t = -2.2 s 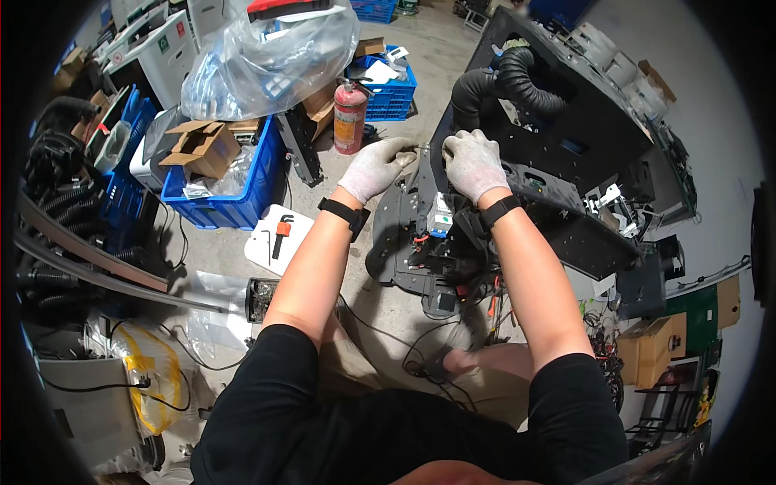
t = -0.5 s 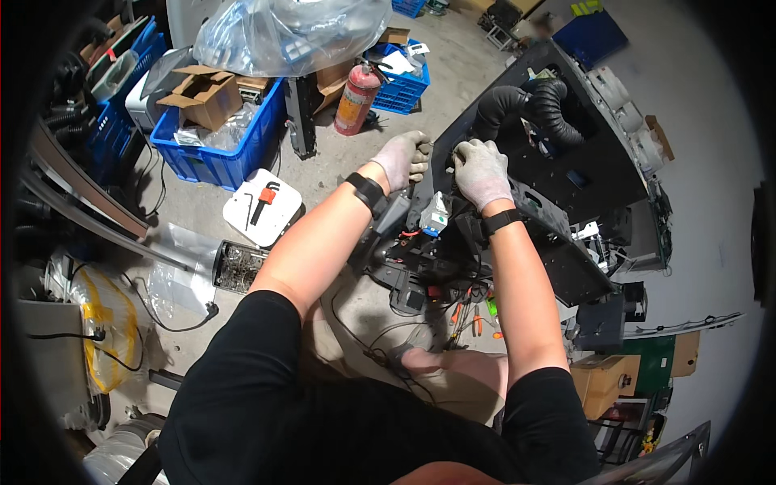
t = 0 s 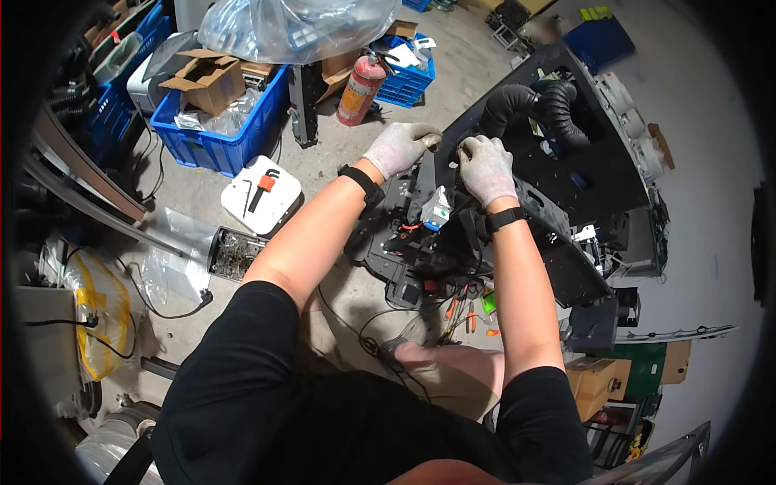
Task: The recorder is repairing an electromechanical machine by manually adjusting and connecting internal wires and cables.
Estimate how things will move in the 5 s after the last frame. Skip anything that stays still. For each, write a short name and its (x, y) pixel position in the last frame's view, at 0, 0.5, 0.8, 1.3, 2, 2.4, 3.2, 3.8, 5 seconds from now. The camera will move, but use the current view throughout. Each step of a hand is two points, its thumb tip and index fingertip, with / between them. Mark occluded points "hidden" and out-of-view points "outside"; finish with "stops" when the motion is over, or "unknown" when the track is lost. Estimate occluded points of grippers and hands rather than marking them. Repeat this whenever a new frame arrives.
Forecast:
small thin hex key: (444, 141) (439, 140) (441, 141) (451, 142) (451, 146) (448, 146) (444, 147) (413, 110) hidden
left hand: (436, 139)/(434, 136) (430, 135)/(426, 146) (437, 146)/(437, 134) (445, 139)/(439, 143) (440, 136)/(441, 152) (440, 137)/(436, 157) (439, 135)/(436, 147) (410, 120)/(403, 125) (398, 122)/(421, 123)

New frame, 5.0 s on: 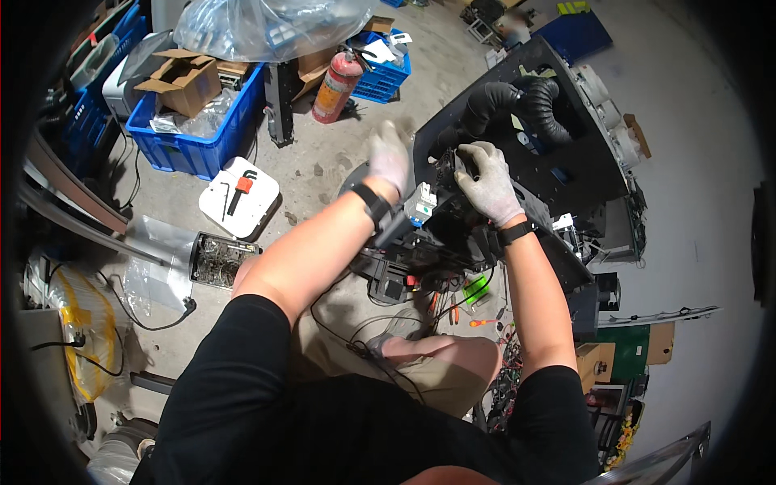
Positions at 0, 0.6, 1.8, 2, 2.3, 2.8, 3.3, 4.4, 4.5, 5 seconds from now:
small thin hex key: hidden hidden hidden hidden (454, 156) (449, 154) (443, 153) (432, 167) stops
left hand: (384, 121)/(406, 122) (413, 114)/(404, 124) (425, 154)/(441, 163) (431, 150)/(444, 163) (437, 151)/(447, 168) (440, 153)/(437, 155) (426, 151)/(427, 155) (416, 167)/(415, 177) (416, 168)/(416, 176) (417, 173)/(406, 179)
right hand: (460, 174)/(464, 149) (458, 176)/(462, 151) (443, 180)/(452, 149) (453, 176)/(457, 144) (464, 180)/(468, 147) (483, 170)/(478, 154) (485, 171)/(477, 157) (485, 169)/(476, 157) (485, 169)/(475, 157) (476, 170)/(469, 158)

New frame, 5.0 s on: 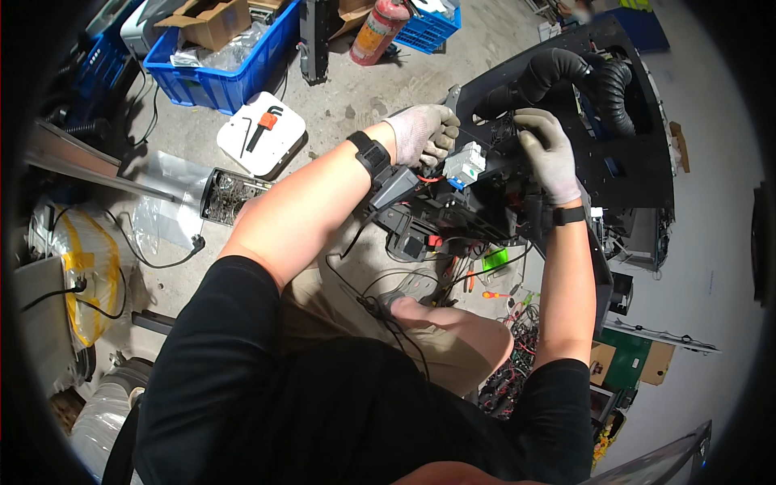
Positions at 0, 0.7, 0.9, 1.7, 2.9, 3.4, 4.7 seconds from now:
left hand: (455, 128)/(443, 133) (451, 139)/(460, 125) (461, 132)/(458, 128) (457, 129)/(454, 126) (459, 127)/(448, 129) (460, 135)/(456, 139) (457, 125)/(454, 136)
right hand: (523, 137)/(517, 122) (490, 150)/(486, 141) (489, 151)/(485, 143) (493, 149)/(489, 140) (496, 150)/(489, 134) (496, 151)/(491, 136) (505, 155)/(498, 120)

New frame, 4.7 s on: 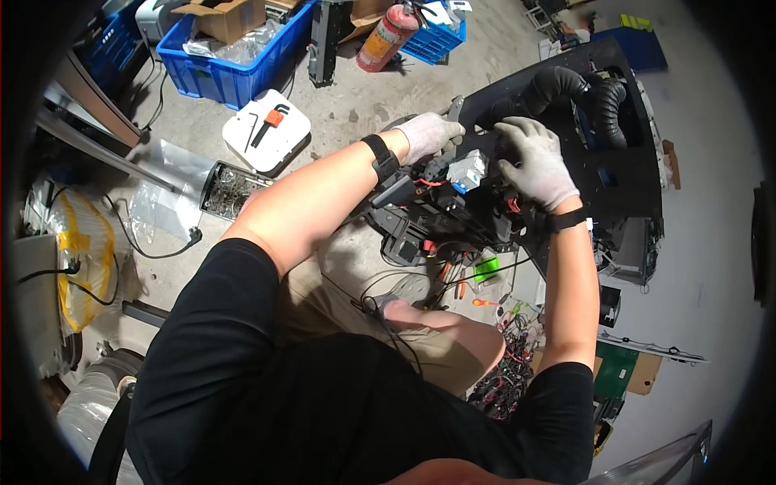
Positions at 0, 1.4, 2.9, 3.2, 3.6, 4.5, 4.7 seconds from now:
left hand: (463, 133)/(459, 143) (481, 142)/(464, 151) (465, 124)/(448, 128) (462, 135)/(445, 140) (460, 127)/(454, 145) (465, 129)/(454, 142) (470, 135)/(453, 131)
right hand: (507, 163)/(502, 130) (494, 155)/(495, 146) stops

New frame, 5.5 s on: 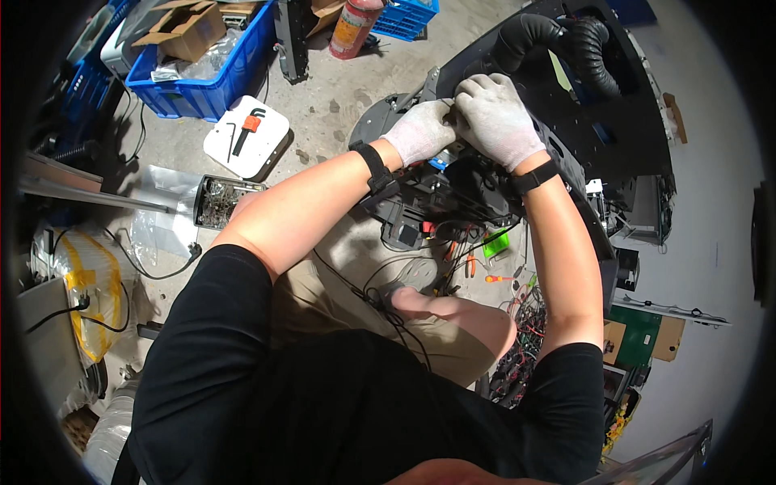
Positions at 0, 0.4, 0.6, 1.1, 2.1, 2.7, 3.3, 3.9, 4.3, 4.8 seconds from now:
small thin hex key: (499, 107) (523, 105) (532, 120) (540, 108) stops
left hand: (456, 128)/(452, 119) (461, 131)/(461, 118) (459, 129)/(461, 119) (457, 123)/(453, 113) (459, 119)/(451, 117) (457, 120)/(451, 116) (456, 118)/(449, 119) (459, 117)/(452, 113) (457, 114)/(447, 119) (444, 109)/(439, 108)
right hand: (462, 115)/(464, 105) (530, 115)/(533, 111) (539, 136)/(543, 136) (533, 134)/(534, 135) stops

